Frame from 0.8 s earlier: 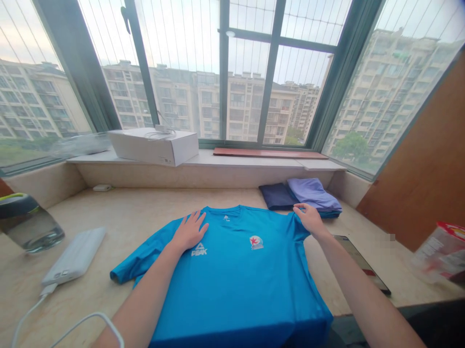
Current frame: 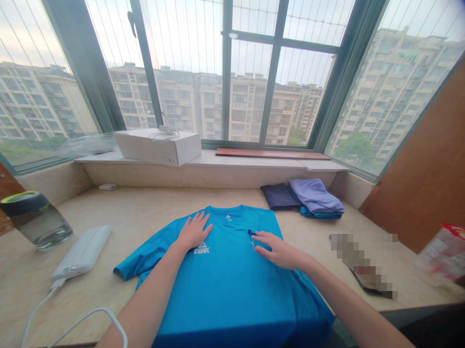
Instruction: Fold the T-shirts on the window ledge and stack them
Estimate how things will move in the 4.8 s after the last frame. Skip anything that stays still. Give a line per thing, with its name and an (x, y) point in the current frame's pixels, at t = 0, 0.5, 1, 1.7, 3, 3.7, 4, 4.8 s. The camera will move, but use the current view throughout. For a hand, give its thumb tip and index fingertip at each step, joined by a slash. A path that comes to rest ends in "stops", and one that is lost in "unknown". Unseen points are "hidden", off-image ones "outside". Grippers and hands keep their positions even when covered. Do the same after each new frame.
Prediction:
bright blue printed T-shirt: (232, 276) (230, 275) (230, 276) (225, 277) (226, 283) (224, 288) (228, 287) (230, 282)
right hand: (255, 250)/(249, 239) (244, 240)/(246, 224) (245, 220)/(241, 214) (256, 257)/(251, 250) (250, 233)/(248, 221) (253, 231)/(253, 223) (253, 231)/(253, 223) (245, 244)/(244, 228)

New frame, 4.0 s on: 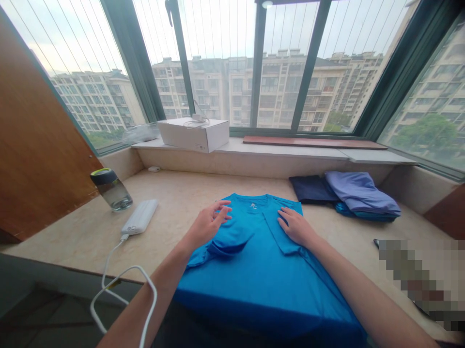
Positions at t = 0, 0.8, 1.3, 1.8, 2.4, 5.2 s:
bright blue printed T-shirt: (251, 266) (252, 262) (253, 262) (253, 261) (249, 249) hidden
left hand: (228, 208)/(231, 203) (226, 221)/(222, 209) (219, 209)/(220, 201) (210, 204)/(214, 205) (234, 202)/(227, 192) unknown
right hand: (278, 220)/(278, 212) (269, 231)/(268, 216) (295, 212)/(294, 206) (296, 214)/(296, 202) (268, 207)/(271, 197) unknown

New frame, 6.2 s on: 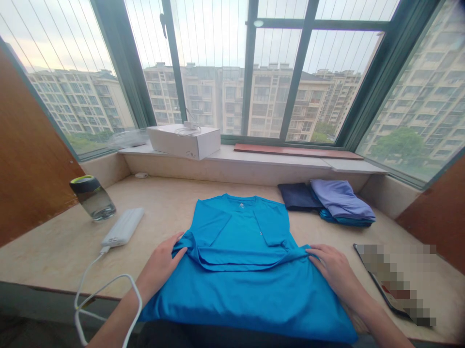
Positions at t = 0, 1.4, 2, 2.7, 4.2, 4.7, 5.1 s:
bright blue printed T-shirt: (243, 266) (240, 229) (237, 227) (263, 252) (237, 240) (240, 256) (247, 249)
left hand: (187, 246)/(187, 233) (202, 204)/(204, 202) (187, 248)/(192, 242) (183, 244)/(190, 245) (205, 305)/(209, 271) unknown
right hand: (310, 256)/(304, 253) (278, 212)/(277, 207) (292, 250)/(285, 247) (337, 191)/(336, 188) outside/(260, 282) (287, 337)/(272, 303) unknown

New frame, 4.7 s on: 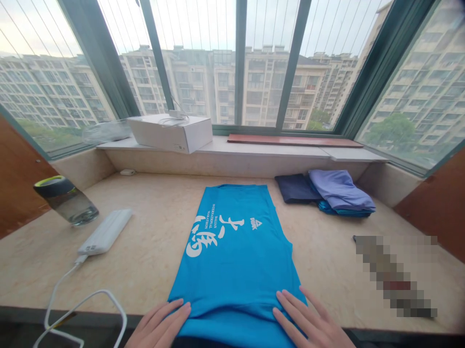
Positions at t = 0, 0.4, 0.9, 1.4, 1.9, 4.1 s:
bright blue printed T-shirt: (236, 259) (244, 250) (251, 241) (247, 243) (242, 244) (264, 279)

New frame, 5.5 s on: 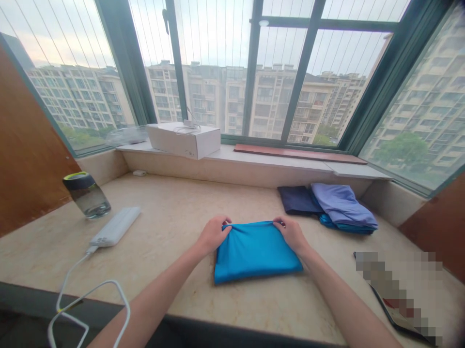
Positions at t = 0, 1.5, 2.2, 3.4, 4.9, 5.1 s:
bright blue printed T-shirt: (256, 251) (248, 297) (253, 271) (256, 247) (273, 241) (267, 244)
left hand: (230, 228)/(232, 226) (221, 343)/(241, 330) (240, 249)/(246, 246) (249, 219)/(257, 228) (253, 232)/(260, 232) (260, 241)/(254, 223)
right hand: (275, 222)/(272, 224) (282, 345)/(268, 330) (265, 245)/(268, 251) (286, 222)/(269, 220) (293, 225)/(287, 226) (284, 231)/(280, 232)

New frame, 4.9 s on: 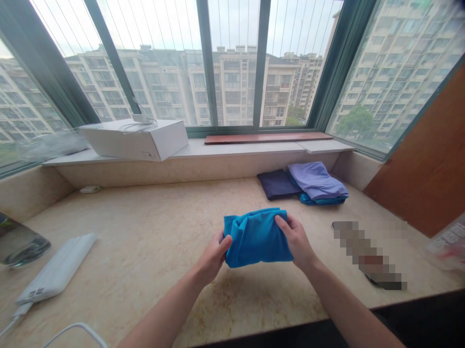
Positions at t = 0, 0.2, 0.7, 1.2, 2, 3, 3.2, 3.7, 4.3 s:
bright blue printed T-shirt: (256, 238) (251, 243) (250, 245) (251, 249) (251, 254) (278, 179) (277, 177) (279, 179) (273, 178)
left hand: (232, 236)/(243, 230) (242, 243)/(235, 221) (229, 229)/(231, 223) (240, 237)/(236, 230) (233, 230)/(238, 229) (228, 226)/(235, 237) (230, 226)/(236, 238) (227, 226)/(234, 236) (224, 225)/(232, 238)
right hand: (275, 216)/(269, 218) (266, 225)/(263, 225) (267, 223)/(267, 226) (263, 227)/(266, 228) (262, 234)/(257, 235) (286, 175)/(287, 173) (287, 177)/(287, 175) (265, 189)/(273, 179) (269, 182)/(269, 180)

